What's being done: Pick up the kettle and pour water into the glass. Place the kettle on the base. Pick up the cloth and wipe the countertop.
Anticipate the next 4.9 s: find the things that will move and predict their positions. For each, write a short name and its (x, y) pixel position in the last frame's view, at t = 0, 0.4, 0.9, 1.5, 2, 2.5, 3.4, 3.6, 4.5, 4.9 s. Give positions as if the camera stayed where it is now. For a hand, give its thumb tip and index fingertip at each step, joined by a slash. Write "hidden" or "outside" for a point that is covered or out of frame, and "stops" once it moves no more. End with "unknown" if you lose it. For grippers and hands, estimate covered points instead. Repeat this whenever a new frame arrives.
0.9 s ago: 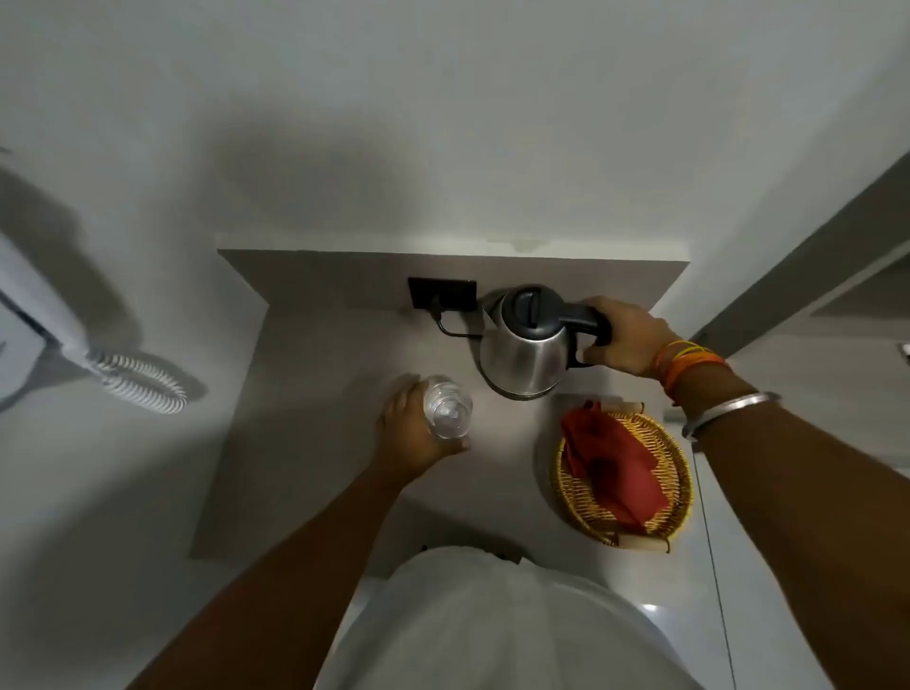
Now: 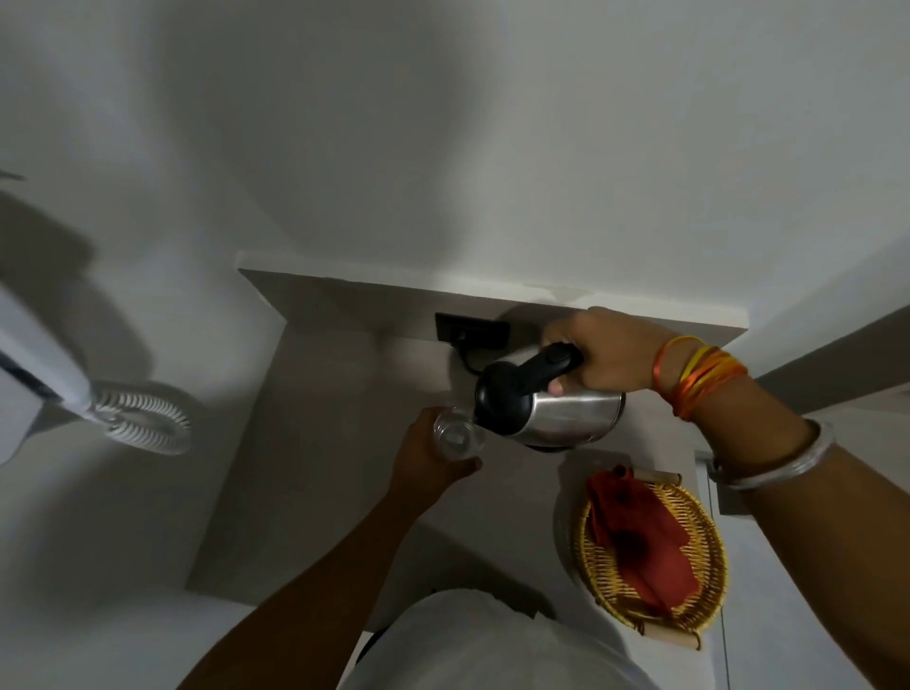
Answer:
steel electric kettle with black handle: (549, 401) (549, 409) (562, 416) (565, 418) (576, 418) (576, 413) (559, 396) stops
clear drinking glass: (456, 434) (460, 439) (467, 439) (471, 442) (470, 446) (475, 445) (464, 440) (461, 442) (457, 452) (436, 451)
red cloth: (640, 536) (640, 536) (640, 536) (640, 536) (640, 536) (640, 536) (640, 536) (640, 536) (620, 507) (547, 482)
left hand: (479, 470)/(455, 420) (482, 474)/(458, 426) (486, 474)/(461, 425) (494, 482)/(471, 425) (495, 484)/(469, 428) (494, 482)/(473, 433) (487, 474)/(458, 422) (483, 477)/(458, 422) (482, 489)/(458, 433) (460, 487)/(440, 434)
right hand: (553, 385)/(556, 370) (515, 391)/(490, 372) (500, 400)/(487, 376) (494, 397)/(475, 362) (503, 395)/(493, 369) (507, 389)/(497, 366) (615, 390)/(598, 354) (617, 395)/(608, 356) (611, 538)/(635, 507) (549, 481)/(572, 462)

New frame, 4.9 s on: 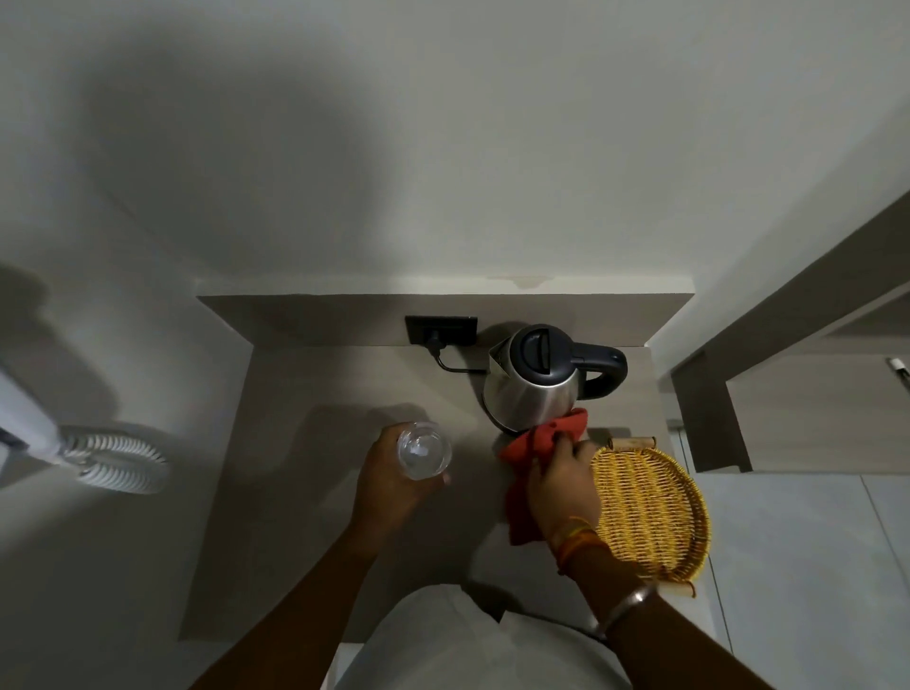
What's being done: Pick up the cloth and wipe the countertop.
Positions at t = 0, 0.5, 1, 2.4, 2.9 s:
clear drinking glass: (424, 450) (376, 431) (360, 421) (375, 422) (385, 435)
red cloth: (535, 462) (449, 432) (461, 450) (441, 444) (440, 536)
left hand: (452, 480)/(425, 432) (404, 463)/(377, 417) (392, 452)/(359, 401) (405, 449)/(373, 401) (414, 466)/(387, 416)
right hand: (536, 462)/(555, 441) (436, 471)/(463, 428) (454, 486)/(478, 432) (445, 445)/(450, 402) (446, 565)/(434, 538)

